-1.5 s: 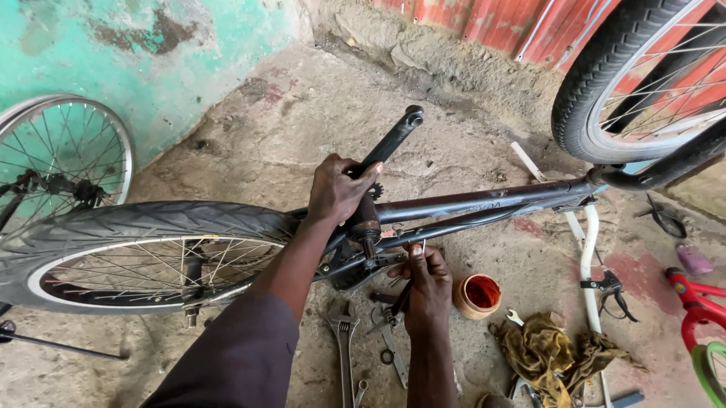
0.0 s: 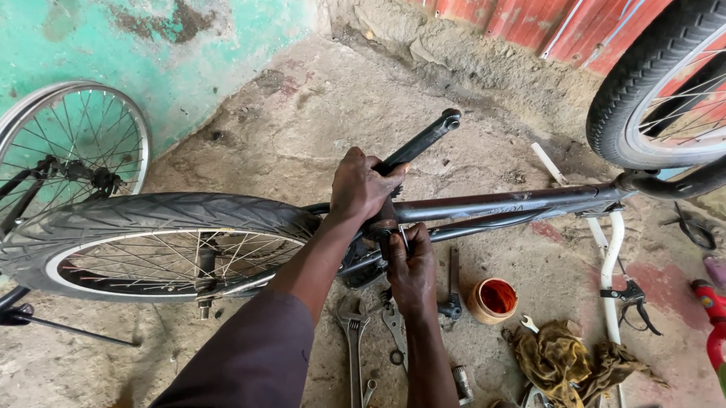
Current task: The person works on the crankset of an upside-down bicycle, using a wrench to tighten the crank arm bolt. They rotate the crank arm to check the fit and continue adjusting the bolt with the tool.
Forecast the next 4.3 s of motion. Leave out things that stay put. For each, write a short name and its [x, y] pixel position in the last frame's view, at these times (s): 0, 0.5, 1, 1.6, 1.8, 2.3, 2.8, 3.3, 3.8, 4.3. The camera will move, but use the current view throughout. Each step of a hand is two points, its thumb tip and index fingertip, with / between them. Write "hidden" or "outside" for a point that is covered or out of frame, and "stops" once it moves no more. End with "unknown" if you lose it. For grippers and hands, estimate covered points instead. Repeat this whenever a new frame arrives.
black crank arm: [415, 144] [416, 145] [414, 143] [410, 142] [406, 139] [405, 140] [403, 139] stops
thin metal pick tool: [403, 238] [399, 238] [418, 249] [409, 253] [407, 248] [400, 254] [399, 250] [353, 312] [397, 251] [438, 249]
left hand: [400, 186]/[388, 174] [376, 161]/[373, 160] [367, 157]/[393, 158] [405, 171]/[386, 175] [407, 170]/[389, 173] [363, 155]/[383, 165] [401, 168]/[382, 171] stops
right hand: [396, 233]/[394, 244] [392, 233]/[390, 246] [399, 240]/[402, 247] [390, 236]/[397, 247] [388, 232]/[401, 245] [386, 236]/[393, 242] [393, 238]/[375, 252] [401, 237]/[377, 251] [395, 238]/[377, 255] [440, 254]/[435, 252]

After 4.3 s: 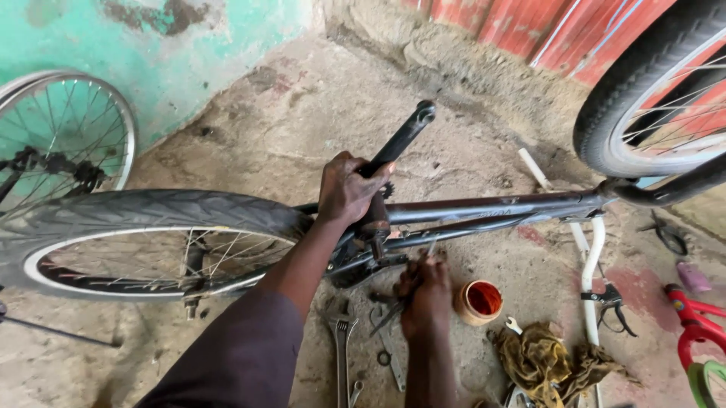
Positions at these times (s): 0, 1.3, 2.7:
thin metal pick tool: [431, 249] [415, 234] hidden
right hand: [433, 255]/[428, 253] [416, 242]/[405, 252] [406, 245]/[403, 239]

